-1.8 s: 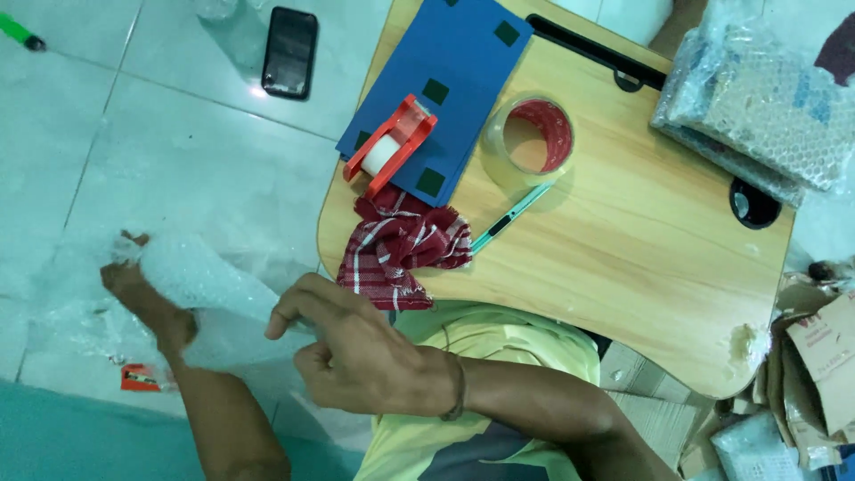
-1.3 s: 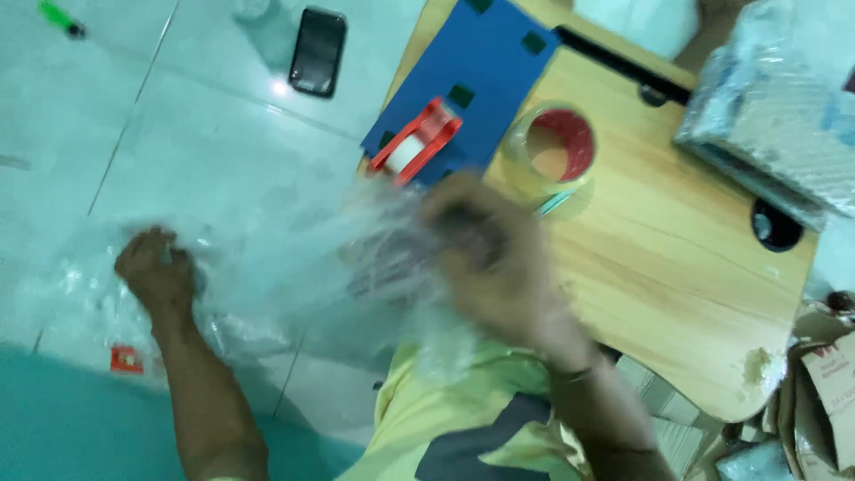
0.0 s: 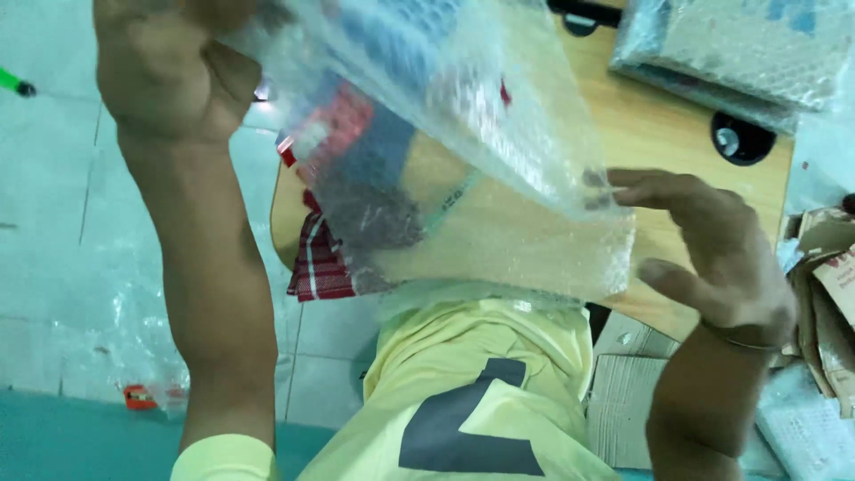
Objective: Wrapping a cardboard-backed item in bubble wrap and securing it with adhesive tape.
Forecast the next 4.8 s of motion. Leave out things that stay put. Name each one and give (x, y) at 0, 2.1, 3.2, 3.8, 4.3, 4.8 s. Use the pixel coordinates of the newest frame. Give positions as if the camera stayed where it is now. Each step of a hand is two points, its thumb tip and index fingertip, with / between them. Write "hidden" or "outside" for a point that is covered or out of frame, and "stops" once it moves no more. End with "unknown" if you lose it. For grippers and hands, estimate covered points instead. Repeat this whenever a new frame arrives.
clear bubble wrap sheet: (461, 160) (595, 214) (598, 217) (600, 211) (570, 226) (591, 194)
left hand: (246, 10)/outside (662, 124)/(661, 45) (639, 106)/(646, 83) (703, 61)/(679, 63) (680, 112)/(650, 120) (674, 62)/(609, 83)
right hand: (645, 266)/(632, 198) (636, 143)/(665, 110) (691, 57)/(710, 86) (692, 71)/(732, 64) (639, 145)/(660, 178) unknown

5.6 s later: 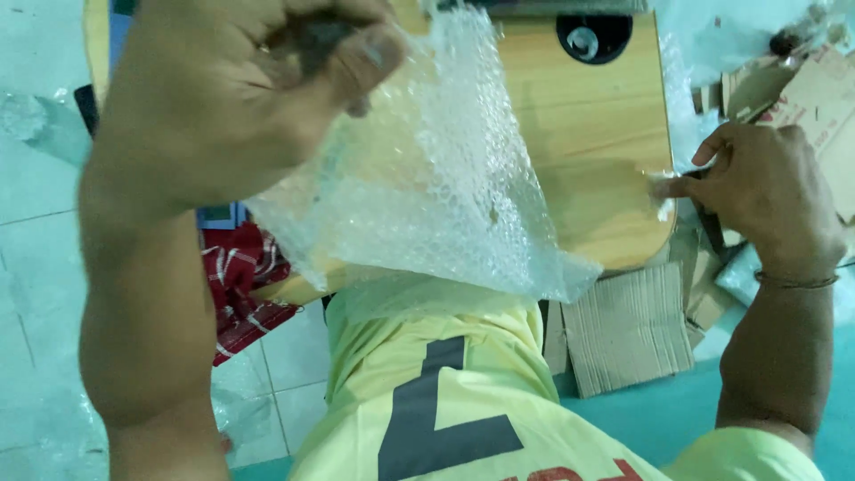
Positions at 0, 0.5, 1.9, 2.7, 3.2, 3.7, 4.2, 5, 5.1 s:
clear bubble wrap sheet: (434, 187) (416, 214) (416, 199) (440, 184) (426, 191) (424, 194) (421, 189) (437, 197) (436, 203)
left hand: (417, 71)/(414, 60) (398, 109)/(399, 99) (442, 38)/(418, 46) (431, 13)/(402, 25) (432, 19)/(395, 49) (415, 18)/(388, 43) (421, 25)/(388, 44) (438, 63)/(427, 58) (428, 96)/(424, 80)
right hand: (661, 191)/(707, 173) (493, 91)/outside (471, 76)/(477, 88) (654, 210)/(671, 205) (659, 209)/(690, 202) (695, 202)/(691, 193) (682, 210)/(691, 200) (659, 210)/(655, 155) (710, 138)/(709, 92)

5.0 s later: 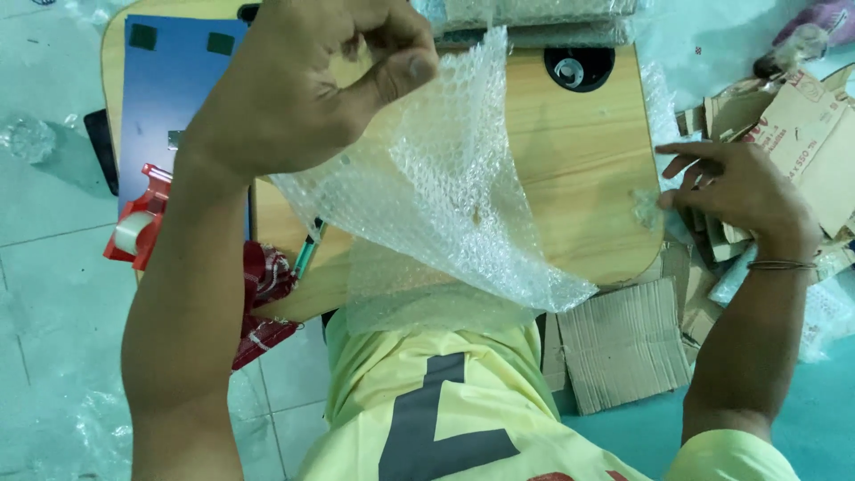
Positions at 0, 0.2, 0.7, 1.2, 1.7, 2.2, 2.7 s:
clear bubble wrap sheet: (441, 194) (439, 199) (454, 195) (460, 205) (461, 210) (441, 191) (450, 194)
left hand: (440, 67)/(430, 62) (431, 98)/(426, 83) (409, 104)/(403, 86) (506, 64)/(554, 21) (558, 43)/(543, 48) (563, 30)/(551, 41) (570, 50)/(549, 65)
right hand: (666, 209)/(661, 154) (715, 135)/(713, 91) (575, 41)/(581, 21) (583, 67)/(649, 41) (555, 123)/(571, 142) (731, 182)/(783, 138) (661, 225)/(686, 195)

